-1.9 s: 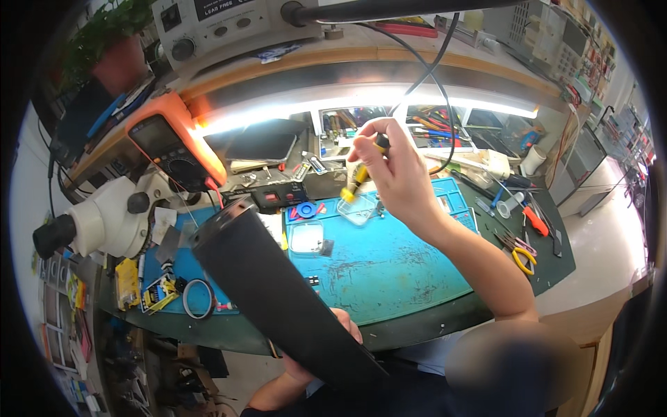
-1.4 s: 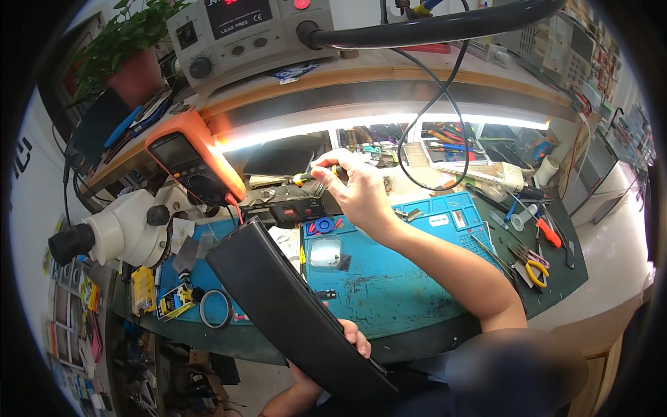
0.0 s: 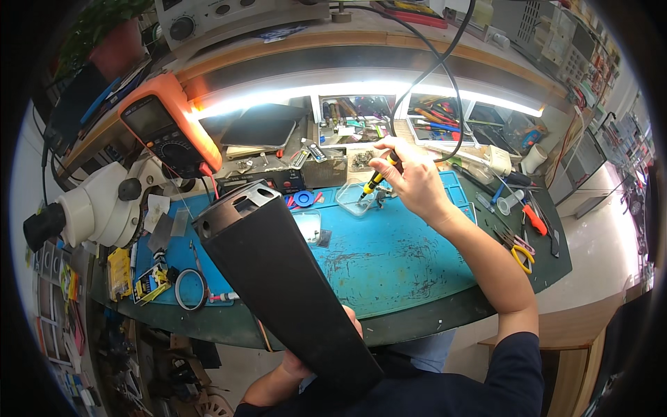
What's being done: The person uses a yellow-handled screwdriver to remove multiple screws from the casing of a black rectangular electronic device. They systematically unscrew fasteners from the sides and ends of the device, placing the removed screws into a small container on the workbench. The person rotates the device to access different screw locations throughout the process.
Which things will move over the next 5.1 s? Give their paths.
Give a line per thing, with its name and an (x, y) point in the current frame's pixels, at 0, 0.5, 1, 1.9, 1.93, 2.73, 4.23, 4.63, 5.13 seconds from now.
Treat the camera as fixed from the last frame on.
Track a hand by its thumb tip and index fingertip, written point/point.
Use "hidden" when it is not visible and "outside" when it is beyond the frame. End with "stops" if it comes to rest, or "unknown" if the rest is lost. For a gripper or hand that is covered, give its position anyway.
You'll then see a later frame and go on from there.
black rectangular device casing: (283, 287) (300, 274) (317, 268) (315, 269) (306, 271) (298, 274) (294, 273) stops
yellow and black screwdriver: (378, 176) hidden hidden (440, 381) (440, 369) (416, 353) hidden hidden (488, 357)
left hand: (283, 351)/(349, 314) (288, 328)/(336, 299) (299, 305)/(337, 285) (283, 281)/(317, 248) (280, 282)/(313, 248) (272, 298)/(296, 257) (268, 303)/(289, 260) (271, 304)/(292, 260) (273, 305)/(293, 263)
right hand: (374, 163)/(378, 146) (357, 203)/(359, 200) (358, 182)/(360, 179) (409, 363)/(415, 362) (409, 358)/(415, 357) (398, 338)/(400, 337) (398, 344)/(396, 341) (400, 344)/(397, 341) (539, 329)/(515, 304)

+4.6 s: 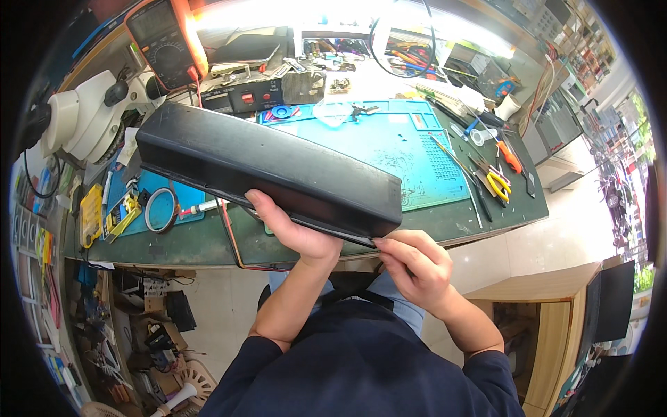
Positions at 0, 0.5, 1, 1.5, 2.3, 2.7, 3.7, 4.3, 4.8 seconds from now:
black rectangular device casing: (270, 169) (269, 171) (268, 174) (267, 174) (268, 173) (269, 173) (270, 171) (279, 162) (286, 158)
yellow and black screwdriver: hidden (482, 254) (441, 228) (438, 225) (431, 233) (426, 216) (419, 220) (418, 186) (415, 187)
left hand: (245, 199)/(268, 159) (246, 200)/(270, 159) (244, 204)/(265, 162) (243, 203)/(265, 161) (241, 202)/(262, 160) (241, 200)/(267, 160) (241, 196)/(267, 158) (248, 170)/(274, 137) (260, 163)/(284, 135)
right hand: (382, 252)/(380, 242) (532, 214)/(501, 197) (434, 246)/(460, 207) (431, 240)/(458, 206) (432, 250)/(445, 219) (412, 236)/(410, 163) (404, 249)/(405, 155) (423, 199)/(409, 113) (412, 194)/(406, 116)

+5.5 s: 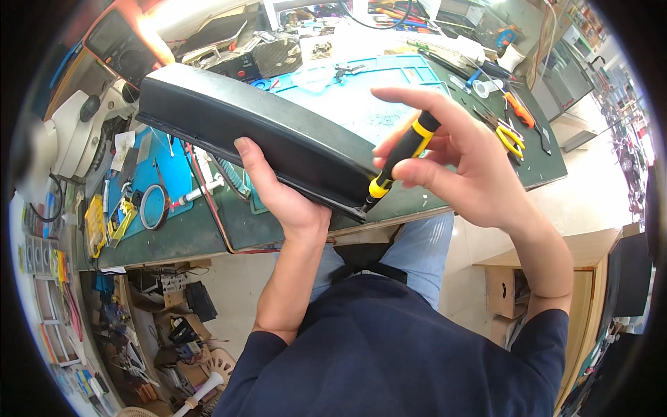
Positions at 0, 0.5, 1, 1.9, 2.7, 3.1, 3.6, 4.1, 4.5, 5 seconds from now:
black rectangular device casing: (261, 136) (262, 137) (269, 131) (268, 132) (265, 133) (265, 134) (254, 134) (250, 136) (240, 160) (231, 169)
yellow and black screwdriver: (401, 156) (404, 158) (406, 146) (405, 148) (402, 147) (402, 148) (398, 151) (402, 150) (419, 152) (403, 190)
left hand: (231, 146)/(262, 112) (230, 143)/(260, 108) (242, 127)/(271, 100) (240, 129)/(271, 104) (235, 134)/(261, 103) (229, 137)/(256, 104) (221, 143)/(250, 110) (220, 143)/(245, 110) (200, 174)/(233, 123) (217, 204)/(233, 130)
right hand: (399, 177)/(379, 85) (403, 170)/(386, 79) (404, 158)/(394, 73) (398, 159)/(393, 73) (390, 173)/(382, 86) (395, 172)/(379, 85) (384, 169)/(376, 85) (393, 171)/(391, 74) (396, 169)/(383, 142) (372, 253)/(356, 165)

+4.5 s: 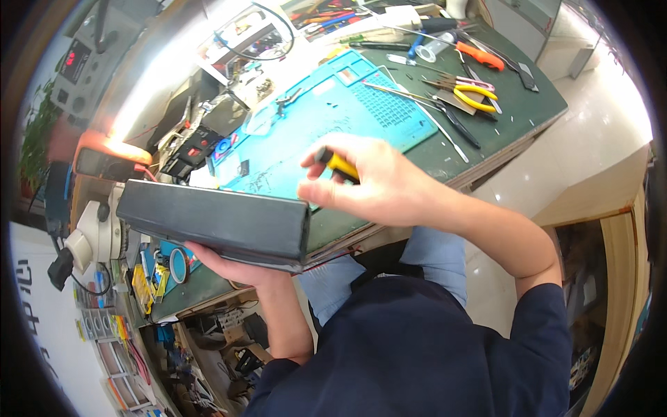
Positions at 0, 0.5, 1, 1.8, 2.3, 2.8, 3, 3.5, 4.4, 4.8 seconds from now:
black rectangular device casing: (214, 222) (198, 236) (211, 234) (298, 189) (290, 199) (299, 196) (299, 197) (301, 200) (298, 197) (298, 193)
yellow and black screwdriver: (342, 167) (334, 210) (330, 198) (395, 116) (399, 129) (400, 131) (401, 80) (287, 93) (269, 101) (270, 115)
left hand: (186, 243)/(200, 195) (199, 261)/(201, 201) (233, 268)/(216, 192) (328, 199)/(363, 188) (290, 250)/(246, 195) (342, 220)/(304, 153) (337, 218)/(302, 157) (344, 220)/(307, 158) (342, 214)/(305, 154) (339, 215)/(303, 154)
right hand: (310, 198)/(311, 169) (314, 276)/(291, 200) (318, 246)/(283, 178) (398, 168)/(350, 117) (400, 169)/(349, 123) (398, 172)/(351, 126) (381, 126)/(359, 95) (282, 110)/(282, 101) (274, 113)/(273, 107) (282, 120)/(281, 110)

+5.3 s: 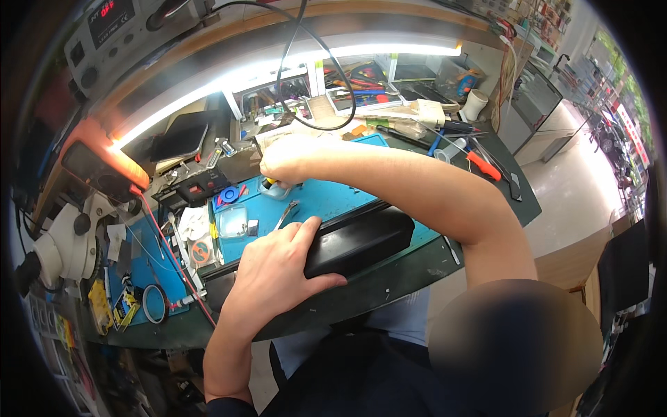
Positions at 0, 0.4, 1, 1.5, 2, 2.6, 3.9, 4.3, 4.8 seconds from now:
yellow and black screwdriver: (271, 181) (330, 139) (427, 193) (413, 187) (414, 179) (418, 192) (411, 239) (413, 238) (419, 239)
left hand: (340, 281)/(314, 222) (338, 279)/(315, 222) (335, 282)/(313, 224) (336, 282)/(317, 224) (326, 277)/(308, 219) (329, 282)/(309, 223) (320, 282)/(308, 220) stops
right hand: (286, 179)/(285, 174) (320, 158)/(323, 149) (400, 206)/(400, 193) (400, 201)/(398, 182) (387, 203)/(386, 190) (393, 207)/(386, 197) (397, 263)/(429, 259) (400, 260)/(428, 251) (416, 250)/(428, 229)

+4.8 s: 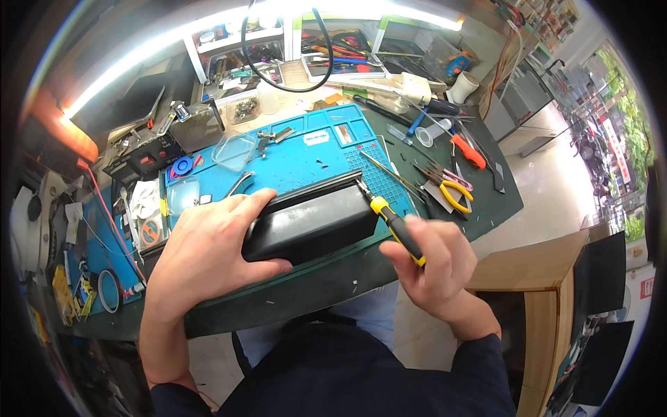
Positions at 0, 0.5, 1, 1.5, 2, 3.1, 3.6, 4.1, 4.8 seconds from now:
right hand: (392, 239)/(410, 218) (373, 241)/(406, 211) (374, 239)/(404, 219) (390, 222)/(418, 202) (380, 225)/(411, 198) (376, 228)/(415, 197) (381, 223)/(421, 195) (382, 225)/(417, 199) (377, 224)/(408, 201)

